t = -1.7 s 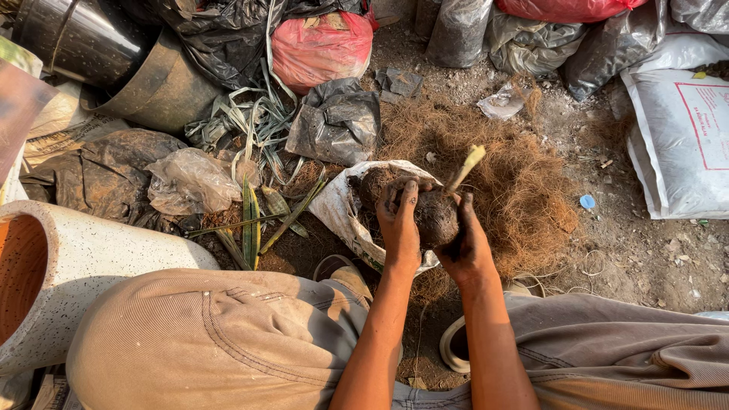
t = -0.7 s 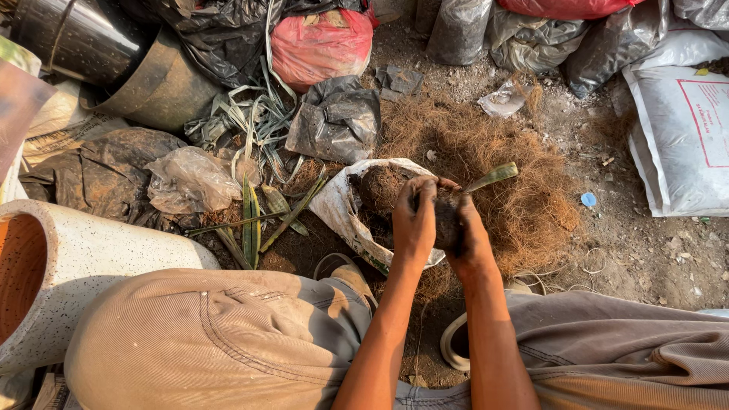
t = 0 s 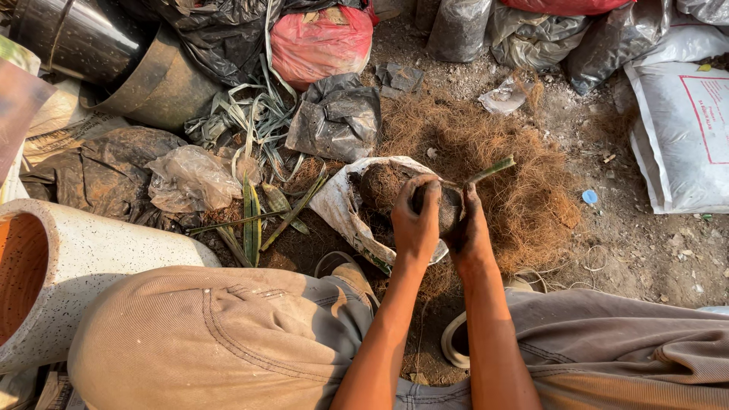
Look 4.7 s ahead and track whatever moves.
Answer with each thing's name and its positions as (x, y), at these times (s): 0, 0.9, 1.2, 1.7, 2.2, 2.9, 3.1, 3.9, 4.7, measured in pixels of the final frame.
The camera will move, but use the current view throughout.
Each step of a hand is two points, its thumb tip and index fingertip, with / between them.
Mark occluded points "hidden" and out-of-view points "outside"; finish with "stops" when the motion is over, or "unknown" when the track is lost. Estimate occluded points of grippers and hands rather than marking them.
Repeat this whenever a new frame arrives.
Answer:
soil ball with green plant cutting: (443, 208) (437, 218) (441, 216) (374, 200) (369, 203) (372, 202) (377, 203) (396, 200) (425, 205)
left hand: (433, 187)/(437, 184) (422, 201)/(411, 177) (437, 191)/(427, 188) (342, 199)/(352, 191) (339, 205)/(336, 206) (343, 205)/(343, 201) (344, 204)/(347, 196) (371, 199)/(381, 190) (403, 186)/(415, 175)
right hand: (473, 193)/(456, 193) (463, 200)/(445, 194) (458, 199)/(448, 198) (424, 207)/(429, 202) (416, 230)/(430, 226) (460, 195)/(460, 195) (460, 192)/(460, 191) (410, 206)/(397, 180) (448, 187)/(435, 178)

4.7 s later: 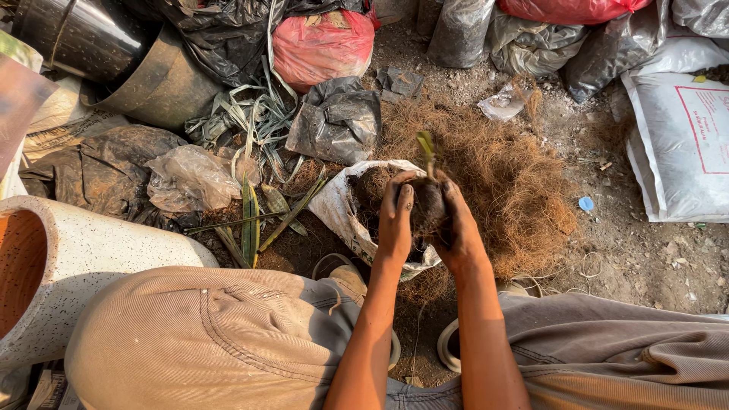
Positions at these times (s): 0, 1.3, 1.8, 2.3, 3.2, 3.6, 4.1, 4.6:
soil ball with green plant cutting: (425, 206) (416, 213) (406, 202) (422, 214) (423, 201) (417, 201) (419, 205) (422, 207)
left hand: (404, 187)/(415, 176) (396, 185)/(387, 179) (369, 190)/(364, 182) (401, 188)/(390, 190) (390, 180)/(392, 172) (414, 184)/(405, 177) (415, 190)/(396, 176) (413, 188)/(405, 176)
right hand: (449, 189)/(435, 180) (437, 195)/(428, 190) (473, 178)/(435, 170) (467, 184)/(442, 157) (447, 185)/(439, 177) (441, 184)/(435, 174) (454, 185)/(433, 187) (433, 196)/(442, 187)

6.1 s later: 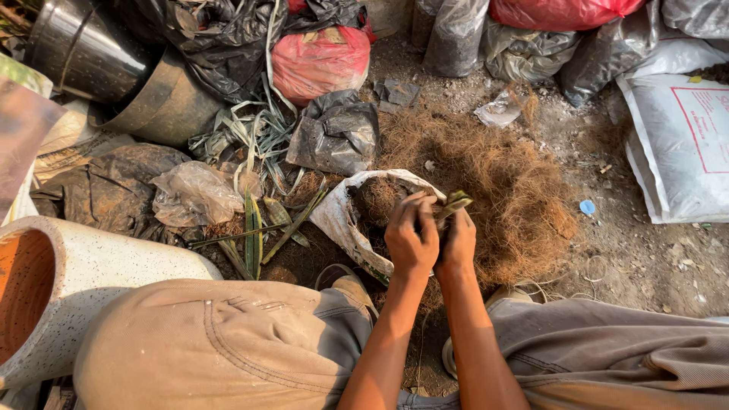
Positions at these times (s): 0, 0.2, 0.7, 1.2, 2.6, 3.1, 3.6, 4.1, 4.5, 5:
soil ball with green plant cutting: (439, 228) (434, 224) (438, 223) (437, 210) (431, 221) (428, 217) (440, 212) (439, 213) (444, 212) (430, 211)
left hand: (423, 203)/(429, 196) (411, 199)/(421, 197) (414, 196)/(436, 195) (413, 202)/(422, 182) (425, 201)/(415, 192) (413, 201)/(417, 193) (456, 211)/(423, 185) (446, 201)/(425, 184) (449, 203)/(428, 180) (410, 194)/(405, 180)
right hand: (458, 199)/(441, 202) (456, 195)/(437, 201) (462, 194)/(450, 196) (463, 197)/(447, 188) (448, 202)/(433, 199) (479, 201)/(441, 200) (474, 202)/(452, 201) (465, 199)/(448, 192) (475, 199)/(457, 194) (458, 201)/(439, 197)

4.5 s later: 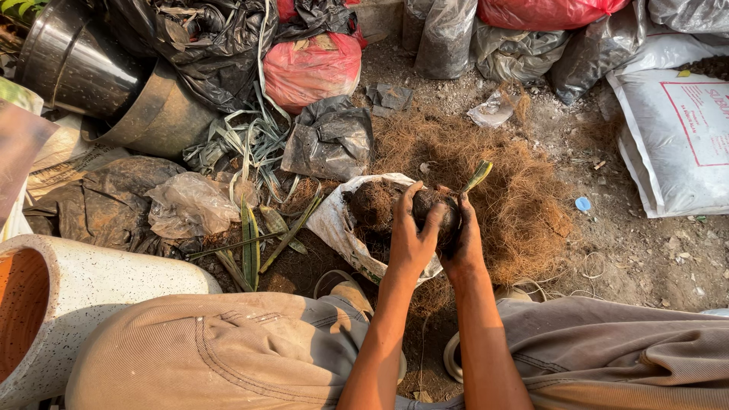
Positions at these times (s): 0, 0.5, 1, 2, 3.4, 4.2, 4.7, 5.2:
soil ball with green plant cutting: (435, 214) (422, 214) (425, 215) (420, 225) (427, 229) (429, 231) (437, 232) (431, 224)
left hand: (439, 206)/(418, 182) (401, 197)/(395, 183) (410, 201)/(398, 185) (403, 207)/(410, 198) (436, 221)/(431, 210) (435, 216)/(429, 209) (443, 222)/(437, 208) (411, 206)/(415, 194)
right hand: (466, 200)/(448, 195) (449, 202)/(430, 199) (450, 198)/(423, 205) (432, 203)/(421, 206) (444, 209)/(431, 207) (448, 207)/(434, 209) (459, 203)/(439, 210) (453, 204)/(437, 203)

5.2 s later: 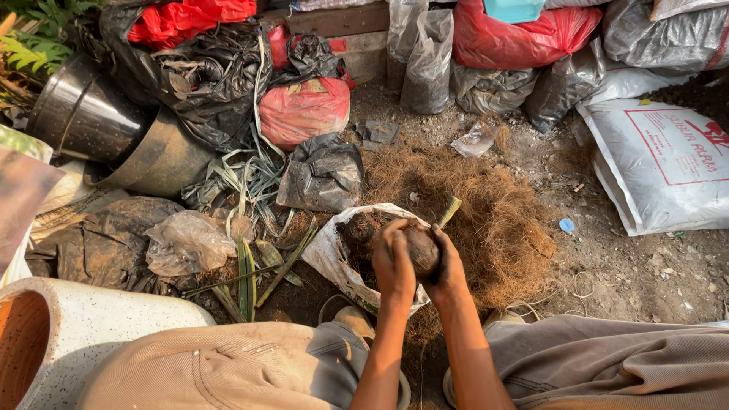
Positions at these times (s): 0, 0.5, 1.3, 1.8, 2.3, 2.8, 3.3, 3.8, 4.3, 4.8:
soil ball with green plant cutting: (419, 249) (418, 244) (413, 251) (420, 250) (415, 255) (417, 255) (400, 257) (406, 250) (417, 243) (401, 247)
left hand: (398, 233)/(402, 221) (418, 233)/(399, 215) (390, 226)/(397, 218) (414, 226)/(410, 220) (406, 232)/(405, 232) (411, 228)/(408, 233) (380, 228)/(384, 225) (397, 226)/(404, 228) (384, 223)/(392, 211) (385, 229)/(388, 221)
right hand: (439, 228)/(425, 229) (437, 228)/(424, 229) (429, 229)/(419, 228) (441, 228)/(424, 227) (434, 232)/(420, 234) (459, 228)/(427, 219) (415, 227)/(409, 225) (407, 236)/(407, 219) (447, 226)/(421, 227) (418, 225)/(410, 218)

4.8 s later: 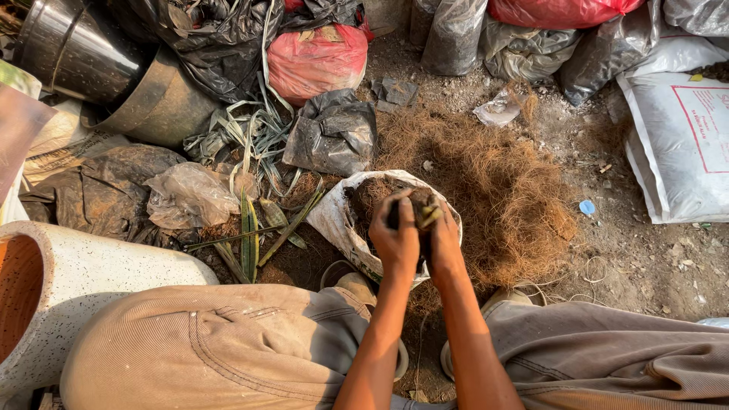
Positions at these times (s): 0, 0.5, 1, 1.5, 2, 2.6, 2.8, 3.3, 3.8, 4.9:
soil ball with green plant cutting: (418, 223) (423, 227) (438, 225) (433, 226) (425, 229) (420, 233) (423, 234) (425, 228) (429, 224) (367, 215)
left hand: (404, 202)/(407, 195) (420, 200)/(421, 190) (430, 207)/(432, 196) (419, 205)/(417, 191) (393, 204)/(415, 197) (396, 206)/(411, 199) (412, 208)/(419, 200) (421, 207)/(411, 201) (422, 206)/(416, 198) (332, 211)/(348, 196)
right hand: (438, 202)/(429, 193) (432, 202)/(423, 209) (456, 202)/(443, 202) (451, 198)/(438, 203) (444, 207)/(433, 210) (444, 209)/(427, 208) (431, 210)/(421, 218) (453, 198)/(430, 203) (453, 200)/(435, 207) (408, 232)/(416, 226)

